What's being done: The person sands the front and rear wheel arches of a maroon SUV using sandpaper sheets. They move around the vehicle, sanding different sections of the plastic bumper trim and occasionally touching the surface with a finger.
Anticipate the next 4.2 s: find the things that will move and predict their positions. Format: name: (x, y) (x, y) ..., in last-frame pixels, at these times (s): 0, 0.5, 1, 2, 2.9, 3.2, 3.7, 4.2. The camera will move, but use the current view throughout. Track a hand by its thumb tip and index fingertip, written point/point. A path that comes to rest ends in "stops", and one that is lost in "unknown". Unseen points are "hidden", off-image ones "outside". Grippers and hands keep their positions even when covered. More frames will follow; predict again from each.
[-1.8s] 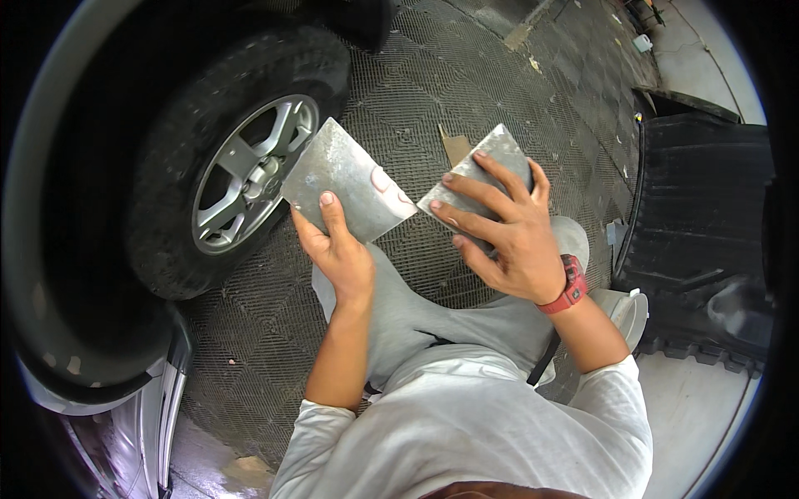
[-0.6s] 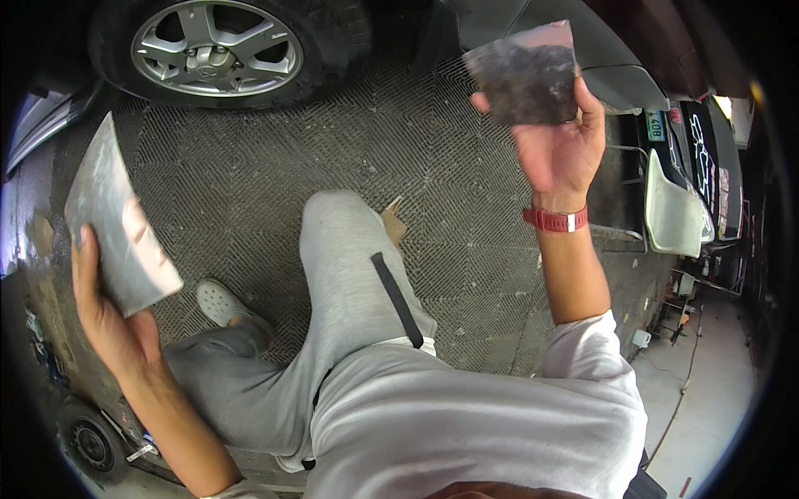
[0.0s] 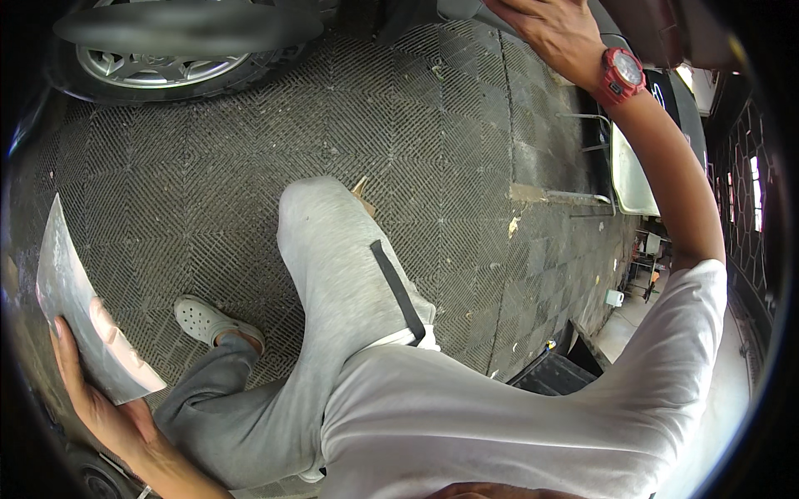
metal spreader with blob of pink filler: (87, 314) (90, 318) (91, 325) (92, 318) (127, 234) (131, 237) (143, 235) (147, 233)
metal putty spreader: hidden hidden hidden hidden (276, 197) (300, 184) outside outside
left hand: (64, 347)/(57, 310) (68, 368)/(51, 324) (71, 381)/(52, 337) (71, 373)/(53, 327) (111, 266)/(103, 228) (102, 276)/(98, 239) (101, 271)/(107, 231) (104, 272)/(109, 230)
right hand: (508, 12)/outside (503, 3)/outside (513, 2)/outside (506, 12)/outside (290, 268)/(244, 243) (317, 262)/(270, 244) (522, 11)/outside (506, 3)/outside

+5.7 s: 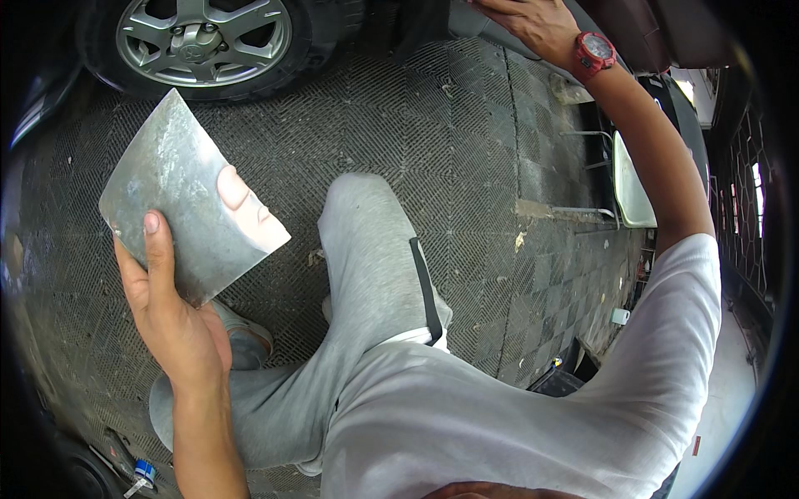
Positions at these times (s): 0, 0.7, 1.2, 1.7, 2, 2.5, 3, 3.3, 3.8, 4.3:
metal spreader with blob of pink filler: (188, 200) (178, 206) (172, 216) (167, 169) (208, 196) hidden hidden hidden (709, 339) (694, 296)
metal putty spreader: hidden (498, 36) (491, 33) (428, 106) (369, 100) hidden hidden (715, 382) (527, 435) (619, 308)
left hand: (145, 216)/(143, 193) (137, 219)/(137, 196) (131, 230)/(132, 208) (140, 185)/(150, 175) (177, 191)/(192, 168) unknown
right hand: (502, 24)/(483, 10) (459, 47)/(455, 26) (450, 33)/(451, 13) (435, 99)/(448, 85) (399, 89)/(387, 67) unknown

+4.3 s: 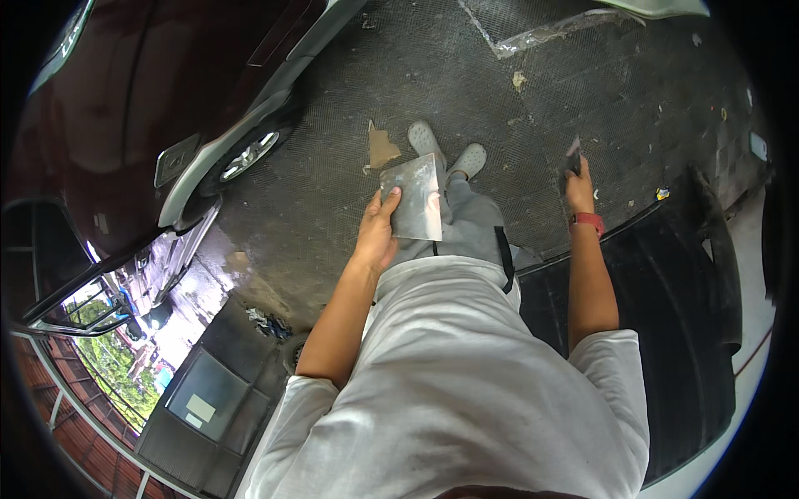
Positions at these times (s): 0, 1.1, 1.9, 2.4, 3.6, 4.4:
metal spreader with blob of pink filler: (415, 198) (456, 78) (392, 77) (393, 79) (381, 20) (327, 113)
metal putty spreader: (572, 160) (517, 81) outside outside outside hidden
left hand: (397, 187)/(405, 181) (440, 68)/(442, 73) (383, 71)/(387, 66) (382, 72)/(382, 69) (375, 18)/(367, 15) (327, 121)/(324, 113)
right hand: (569, 172)/(574, 154) (522, 79)/(522, 80) outside outside outside (356, 42)/(345, 42)

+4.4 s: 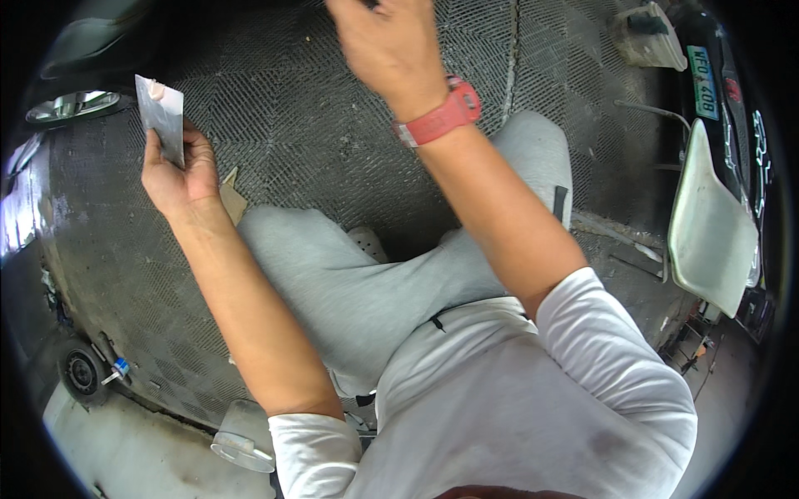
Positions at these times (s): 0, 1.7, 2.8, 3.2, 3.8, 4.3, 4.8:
metal spreader with blob of pink filler: (162, 116) (173, 102) (173, 103) (180, 97) (174, 107) (218, 94) (157, 139)
metal putty spreader: hidden outside outside outside outside (273, 39) (152, 144)
left hand: (150, 135)/(159, 113) (152, 127)/(165, 115) (148, 128)/(160, 116) (154, 123)/(166, 110) (150, 131)/(164, 117) (176, 98)/(194, 74) (138, 160)/(145, 139)
right hand: outside outside outside outside (503, 7)/outside (326, 55)/(258, 33) (207, 137)/(141, 181)

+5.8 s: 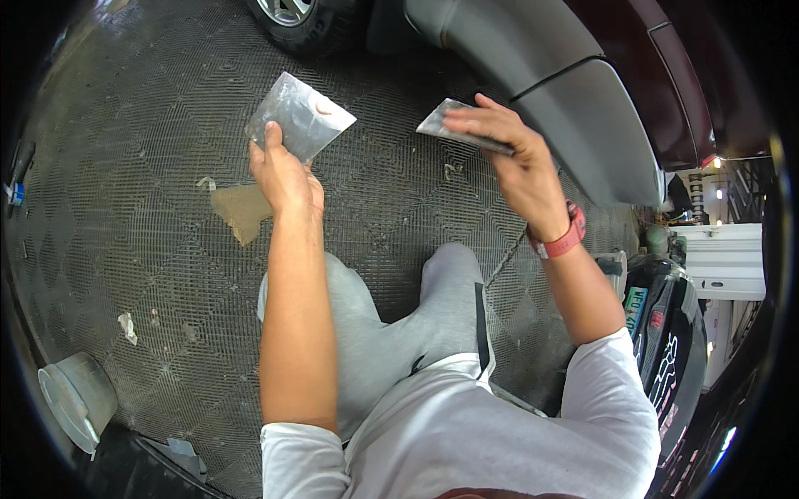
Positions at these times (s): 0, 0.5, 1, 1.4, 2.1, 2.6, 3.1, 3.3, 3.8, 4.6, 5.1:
metal putty spreader: (464, 127) (456, 70) (448, 31) (448, 28) (448, 28) (446, 29) (384, 91) (414, 117) (465, 57) (467, 17) (464, 18)
right hand: (486, 151)/(448, 124) (493, 48)/(460, 23) (471, 49)/(441, 32) (479, 44)/(450, 29) (476, 45)/(445, 29) (461, 49)/(440, 29) (426, 130)/(379, 93) (441, 149)/(385, 124) (484, 98)/(429, 78) (476, 54)/(444, 28) (475, 53)/(445, 28)

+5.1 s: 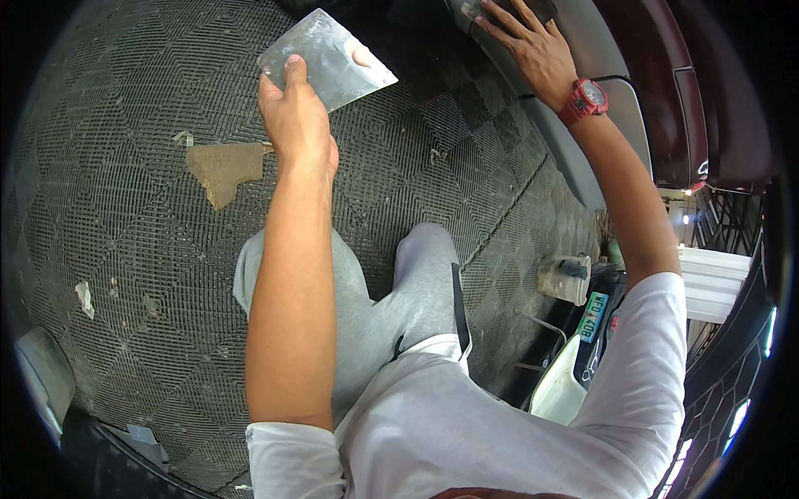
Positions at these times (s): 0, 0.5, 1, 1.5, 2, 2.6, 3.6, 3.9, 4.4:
right hand: (504, 46)/(481, 16) (501, 55)/(480, 25) (490, 38)/(471, 8) (502, 57)/(474, 23) (505, 51)/(483, 21) (512, 51)/(483, 19) (489, 44)/(471, 12) (503, 50)/(482, 20) (492, 40)/(473, 9)

